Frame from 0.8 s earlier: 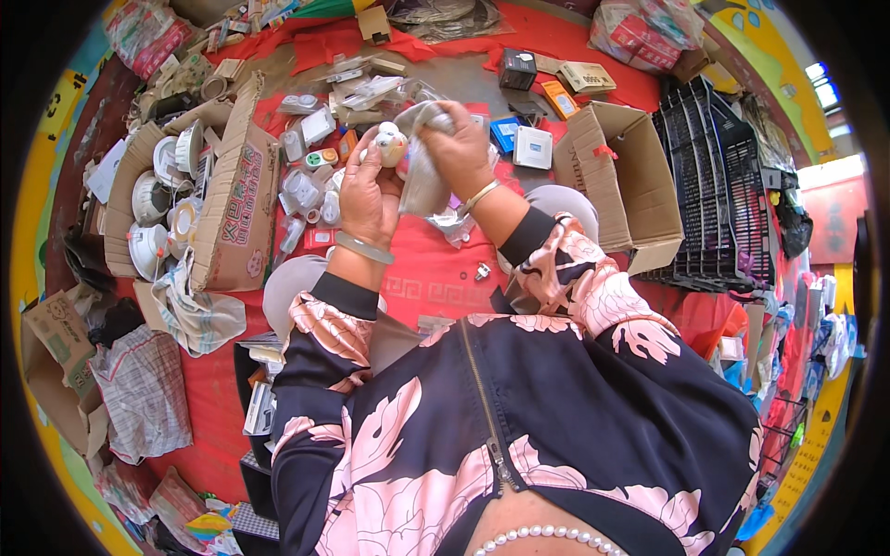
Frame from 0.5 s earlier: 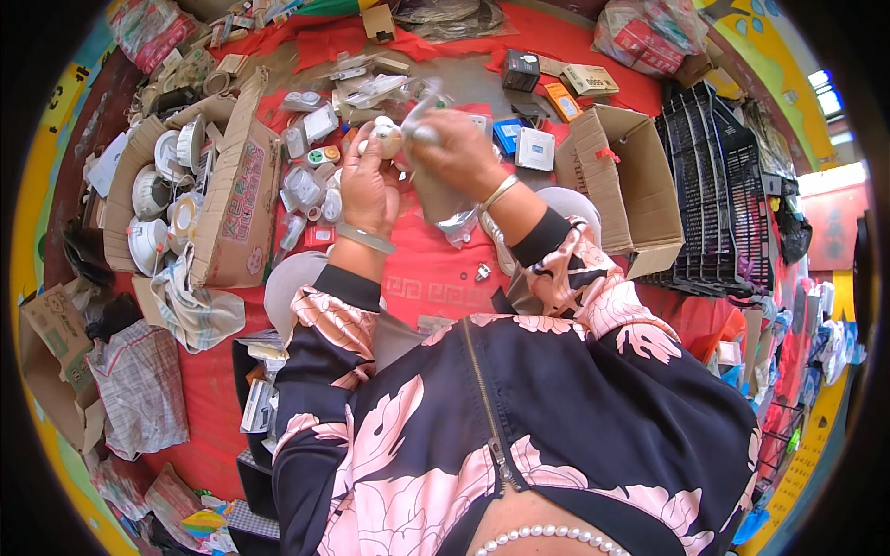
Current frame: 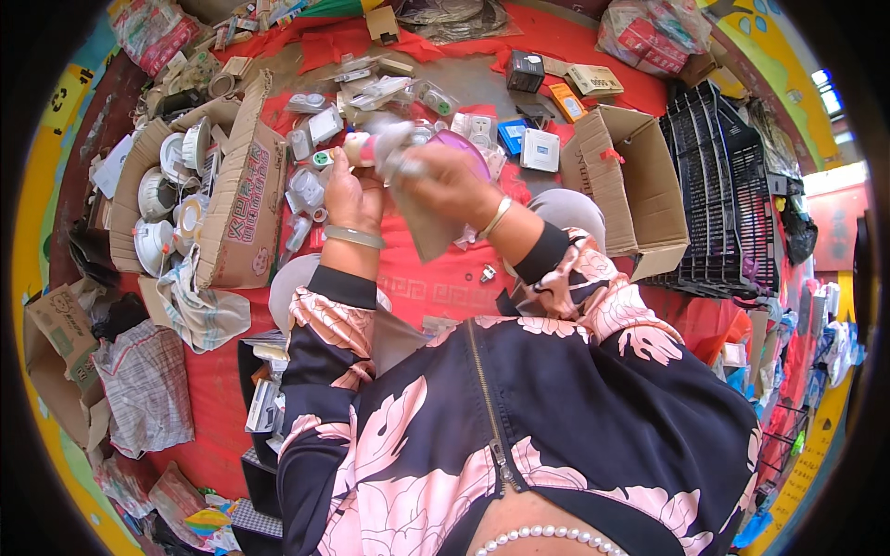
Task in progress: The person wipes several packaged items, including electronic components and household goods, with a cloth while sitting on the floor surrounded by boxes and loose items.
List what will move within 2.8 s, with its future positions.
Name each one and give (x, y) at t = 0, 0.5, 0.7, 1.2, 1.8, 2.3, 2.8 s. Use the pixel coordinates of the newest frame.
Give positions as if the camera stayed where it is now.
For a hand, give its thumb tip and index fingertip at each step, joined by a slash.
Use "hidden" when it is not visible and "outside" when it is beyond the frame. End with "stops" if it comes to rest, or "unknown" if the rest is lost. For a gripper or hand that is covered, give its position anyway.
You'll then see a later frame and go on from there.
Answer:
small white figurine: (366, 147) (386, 149) (406, 149) (397, 136) (422, 153) (400, 144) (422, 155)
grey wiping cloth: (414, 192) (421, 179) (439, 160) (480, 122) (456, 160) (467, 120) (452, 171)
left hand: (335, 148)/(352, 136) (378, 139)/(406, 147) (407, 146)/(413, 140) (391, 143)/(392, 123) (422, 167)/(422, 144) (362, 136)/(391, 134) (416, 160)/(432, 157)
right hand: (406, 174)/(400, 165) (408, 154)/(404, 127) (438, 111)/(433, 115) (507, 80)/(488, 85) (448, 110)/(446, 114) (489, 83)/(470, 75) (437, 125)/(436, 127)

